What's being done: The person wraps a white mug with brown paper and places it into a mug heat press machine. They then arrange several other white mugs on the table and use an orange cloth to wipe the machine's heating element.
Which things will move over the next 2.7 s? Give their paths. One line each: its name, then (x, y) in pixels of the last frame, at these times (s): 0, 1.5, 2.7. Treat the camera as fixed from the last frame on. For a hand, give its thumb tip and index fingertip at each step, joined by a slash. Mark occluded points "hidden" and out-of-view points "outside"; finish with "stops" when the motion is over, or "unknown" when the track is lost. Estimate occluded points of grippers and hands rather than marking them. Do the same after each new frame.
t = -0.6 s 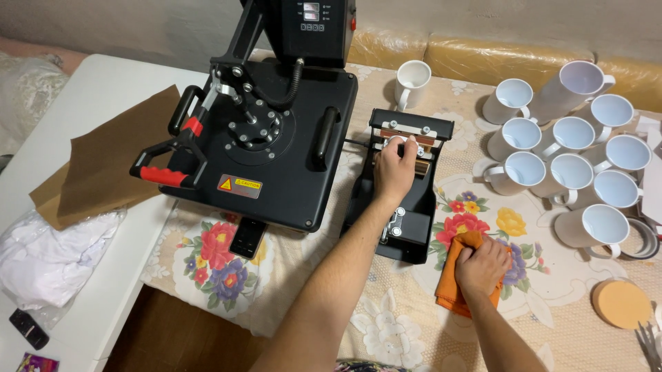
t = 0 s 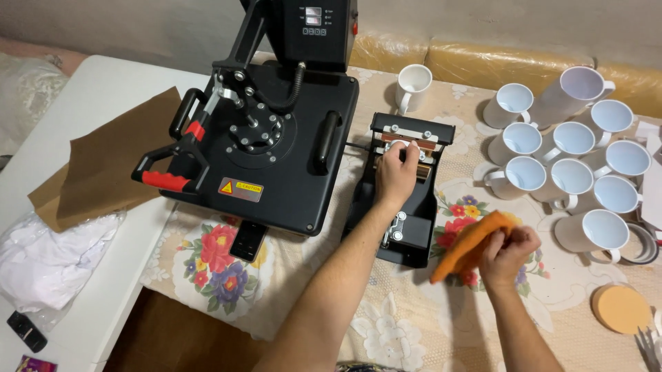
orange cloth: (471, 244) (422, 176) (415, 181)
left hand: (413, 144)/(409, 165) (411, 146)/(406, 172) (370, 348)/(379, 337)
right hand: (500, 234)/(518, 230) (411, 146)/(410, 146) (406, 164)/(412, 155)

